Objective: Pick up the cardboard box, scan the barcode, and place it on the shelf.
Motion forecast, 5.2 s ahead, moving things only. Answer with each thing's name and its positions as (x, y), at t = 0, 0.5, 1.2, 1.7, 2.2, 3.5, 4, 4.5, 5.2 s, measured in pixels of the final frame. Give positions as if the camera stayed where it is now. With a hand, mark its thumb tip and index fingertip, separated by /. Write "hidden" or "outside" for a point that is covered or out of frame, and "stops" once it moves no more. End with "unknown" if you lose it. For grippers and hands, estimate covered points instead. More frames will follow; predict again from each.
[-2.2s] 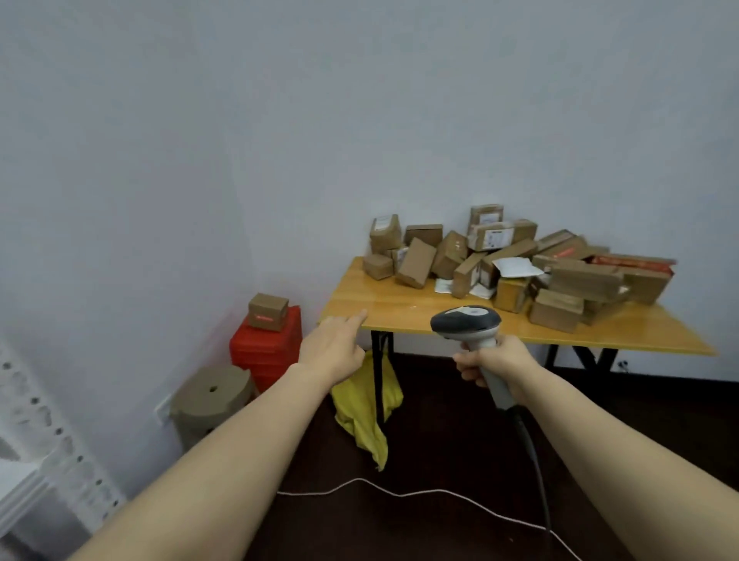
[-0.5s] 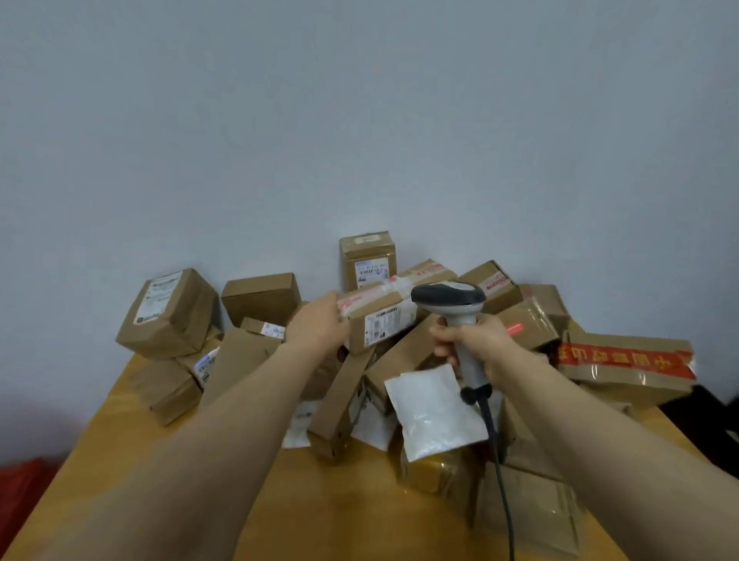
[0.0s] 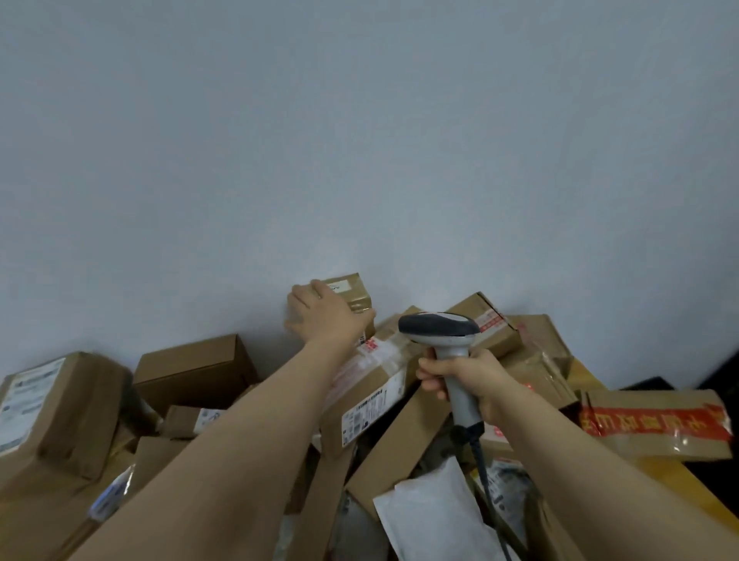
grey handheld barcode scanner: (449, 352) (455, 339) (480, 428) outside hidden hidden hidden hidden hidden
small taped cardboard box with blue-ticked label: (349, 303) (335, 301) (286, 475) outside hidden hidden hidden hidden hidden
left hand: (373, 311)/(309, 279) (367, 290)/(299, 266) (200, 407)/(212, 450) outside unknown
right hand: (417, 367)/(422, 366) (424, 351)/(426, 349) (431, 458)/(435, 433) outside unknown

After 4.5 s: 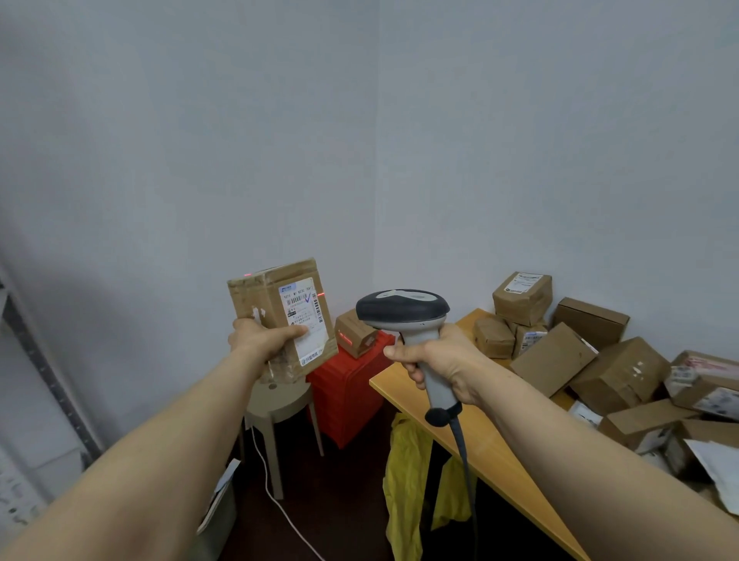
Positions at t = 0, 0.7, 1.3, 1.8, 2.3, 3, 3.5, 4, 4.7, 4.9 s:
grey handheld barcode scanner: (418, 335) (405, 340) (293, 382) outside outside outside outside outside outside outside
small taped cardboard box with blue-ticked label: (284, 319) (281, 331) (79, 425) outside outside outside outside outside outside outside
left hand: (305, 332)/(271, 327) (302, 339)/(277, 336) (73, 409)/(74, 432) outside outside outside outside outside outside outside
right hand: (381, 354)/(397, 354) (370, 358)/(379, 355) (253, 405)/(259, 404) outside outside outside outside outside outside outside

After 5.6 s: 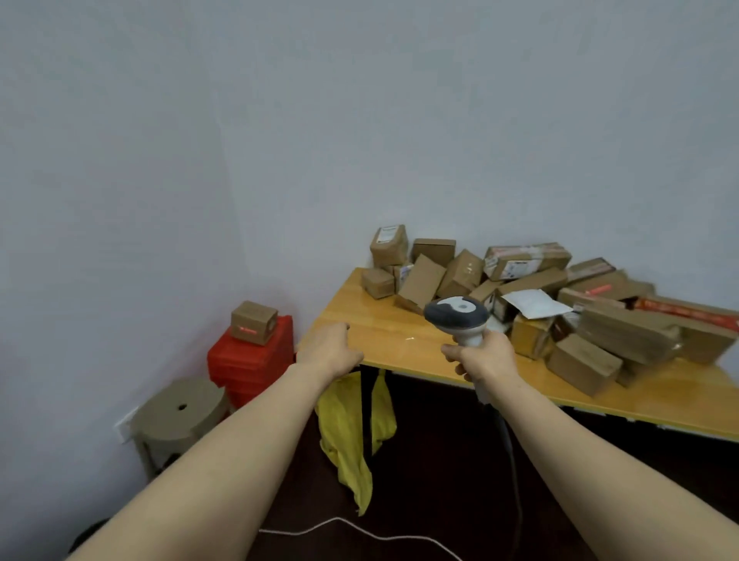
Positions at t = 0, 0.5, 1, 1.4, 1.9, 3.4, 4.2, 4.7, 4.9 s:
grey handheld barcode scanner: (465, 333) (488, 283) (548, 254) (558, 254) (558, 250) (472, 238) (462, 224) (443, 232) (440, 229)
long cardboard box with red-and-white tape: (527, 260) (527, 260) (527, 260) (527, 260) (523, 253) (460, 284) (437, 266) (390, 248) (379, 251)
left hand: (358, 352)/(349, 326) (401, 292)/(393, 278) (478, 260)/(473, 258) (506, 261)/(494, 249) (509, 257)/(492, 245) (442, 235)/(412, 226) (432, 250)/(410, 243) (386, 235)/(369, 226) (376, 238)/(358, 230)
right hand: (441, 348)/(452, 344) (469, 290)/(476, 290) (533, 261)/(539, 259) (542, 257)/(548, 258) (543, 254)/(547, 254) (456, 250)/(460, 243) (443, 229)/(450, 229) (427, 244)/(436, 243) (424, 241)/(433, 240)

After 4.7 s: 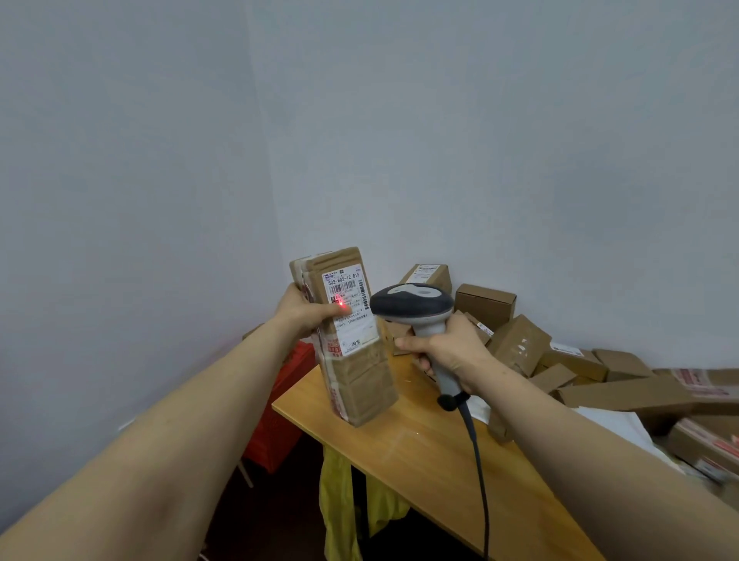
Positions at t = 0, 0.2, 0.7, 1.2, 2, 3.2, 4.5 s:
grey handheld barcode scanner: (426, 327) (421, 323) (403, 318) (369, 317) (334, 321) outside outside
long cardboard box with red-and-white tape: (344, 335) (330, 335) (307, 337) (275, 336) (237, 349) hidden hidden
left hand: (351, 310)/(329, 291) (338, 310)/(319, 293) (318, 313)/(291, 297) (291, 313)/(265, 299) (254, 325)/(238, 308) unknown
right hand: (395, 342)/(411, 345) (389, 338)/(404, 339) (369, 332)/(381, 332) (338, 337)/(352, 336) (300, 339)/(315, 335) unknown

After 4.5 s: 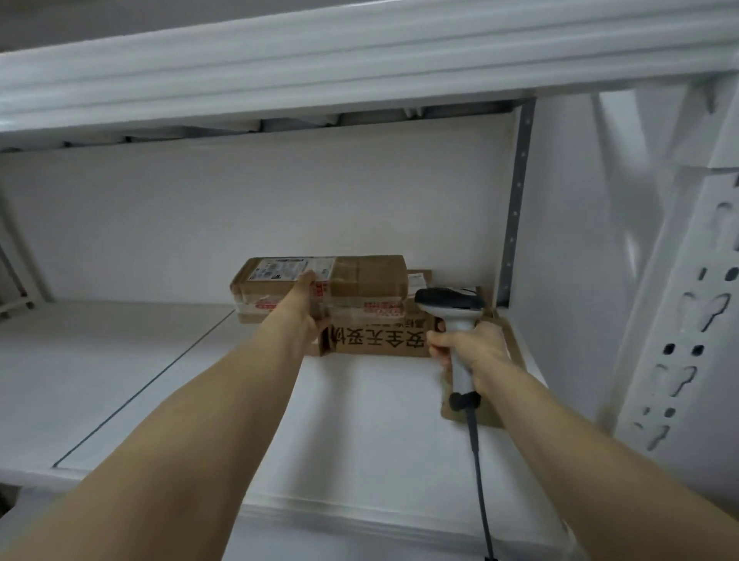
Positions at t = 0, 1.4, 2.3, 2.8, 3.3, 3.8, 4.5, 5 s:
grey handheld barcode scanner: (457, 326) (421, 286) (493, 399) hidden hidden hidden hidden hidden
long cardboard box with red-and-white tape: (321, 288) (332, 259) (312, 270) hidden hidden hidden hidden hidden
left hand: (326, 269)/(325, 290) (340, 277)/(351, 245) (411, 351)/(416, 351) outside unknown
right hand: (426, 337)/(436, 332) (393, 293)/(402, 294) (451, 412)/(462, 406) unknown

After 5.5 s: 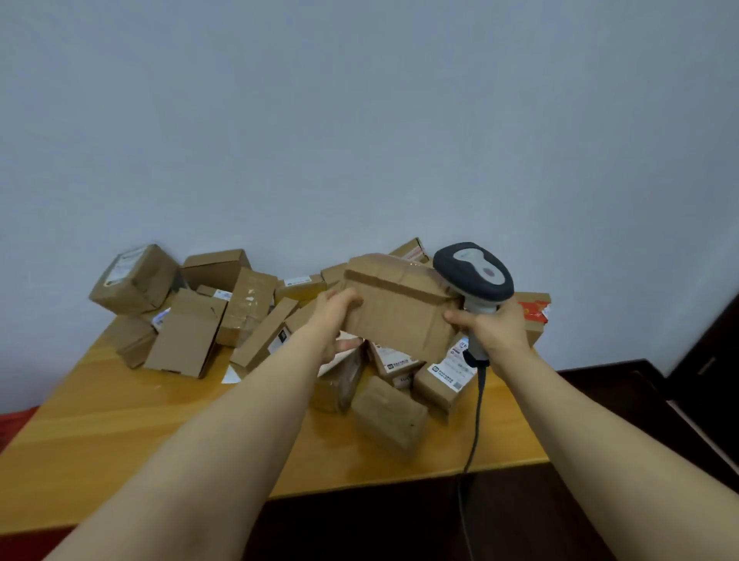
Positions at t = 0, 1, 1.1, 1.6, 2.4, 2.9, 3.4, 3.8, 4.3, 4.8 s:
grey handheld barcode scanner: (478, 300) (245, 383) (225, 391) (125, 421) outside outside outside outside outside hidden
cardboard box with 2004 label: (398, 308) (93, 449) (72, 458) outside outside outside outside outside outside hidden
left hand: (367, 295)/(352, 298) (18, 406)/(87, 392) outside/(61, 395) outside/(6, 475) outside outside outside outside outside unknown
right hand: (444, 314)/(462, 293) (185, 420)/(196, 391) (162, 441)/(182, 403) (55, 481)/(93, 419) outside outside outside outside outside unknown

